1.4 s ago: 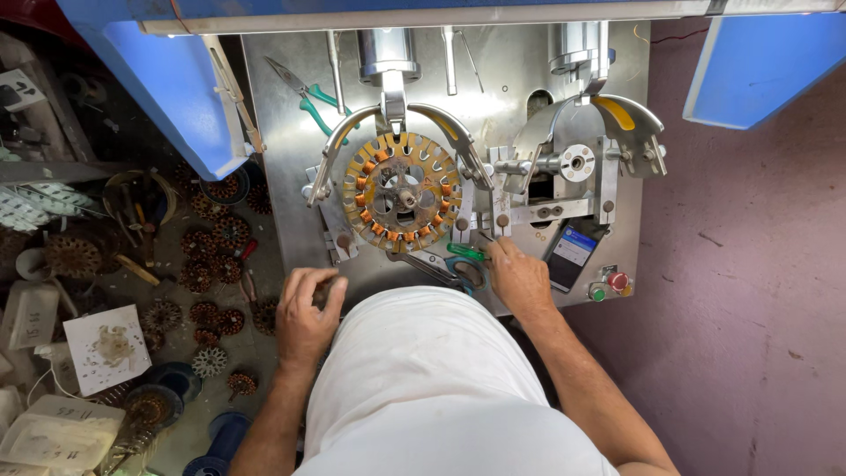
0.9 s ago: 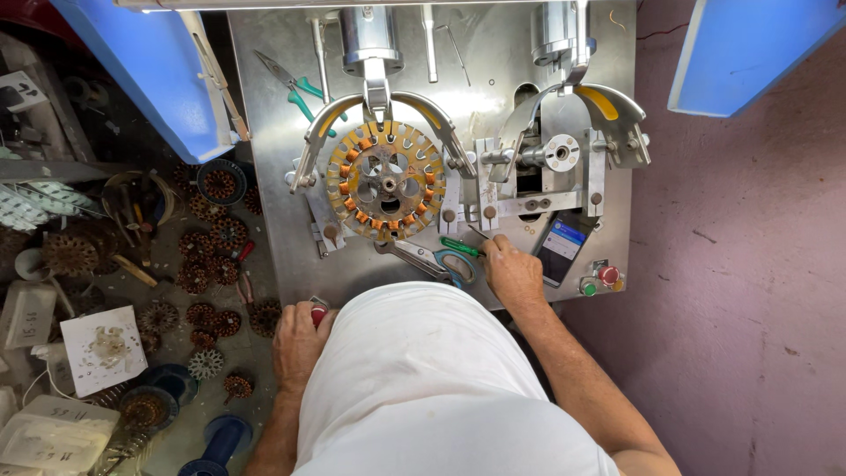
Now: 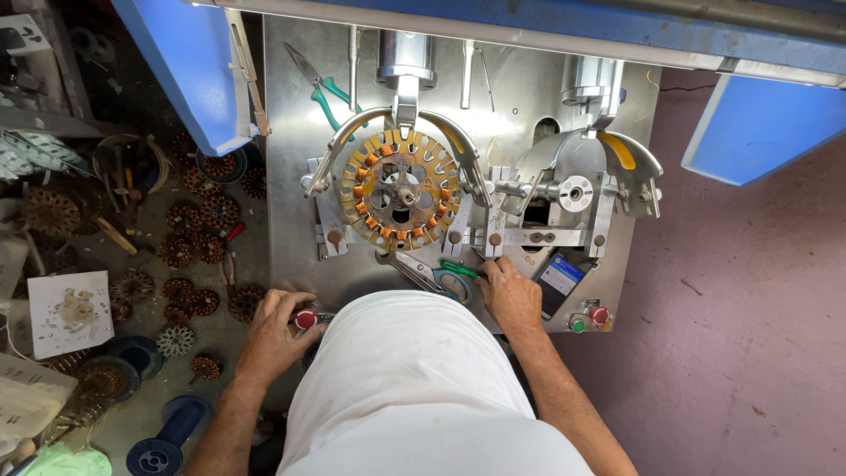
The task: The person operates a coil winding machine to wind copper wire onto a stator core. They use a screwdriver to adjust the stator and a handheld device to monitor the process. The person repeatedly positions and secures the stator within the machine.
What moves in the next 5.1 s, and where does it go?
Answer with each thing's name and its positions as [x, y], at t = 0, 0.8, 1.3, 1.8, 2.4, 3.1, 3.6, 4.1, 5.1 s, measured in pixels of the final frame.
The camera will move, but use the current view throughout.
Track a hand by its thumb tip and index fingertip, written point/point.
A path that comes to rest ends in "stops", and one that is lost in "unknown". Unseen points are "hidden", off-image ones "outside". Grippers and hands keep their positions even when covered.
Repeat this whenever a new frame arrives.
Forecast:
left hand: [325, 331]/[312, 296] [317, 333]/[312, 308] [325, 320]/[315, 292] [428, 241]/[338, 165] [424, 247]/[340, 166] [331, 321]/[304, 311] [331, 337]/[313, 310] [334, 333]/[312, 312] [321, 332]/[316, 315]
right hand: [478, 282]/[485, 274] [480, 283]/[488, 274] [485, 290]/[493, 278] [470, 63]/[459, 69] [427, 55]/[414, 69] [507, 142]/[517, 109] [502, 188]/[511, 155] stops

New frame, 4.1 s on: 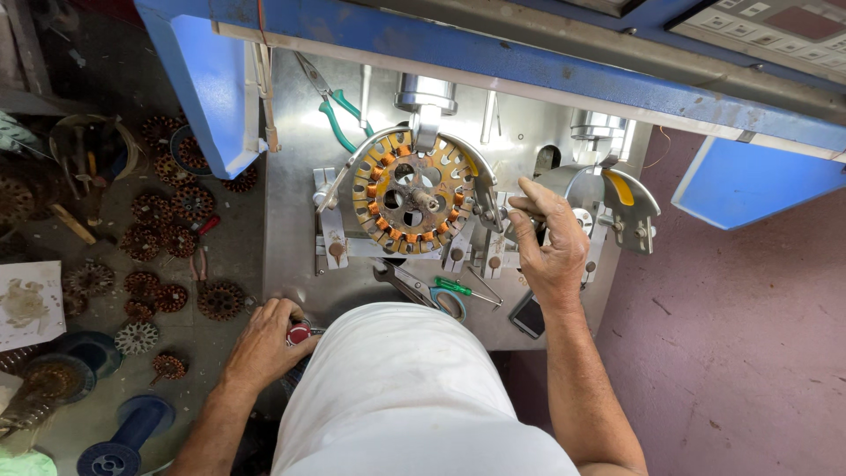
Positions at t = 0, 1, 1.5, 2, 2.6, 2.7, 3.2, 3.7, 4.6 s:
left hand: [321, 342]/[299, 319] [308, 341]/[303, 322] stops

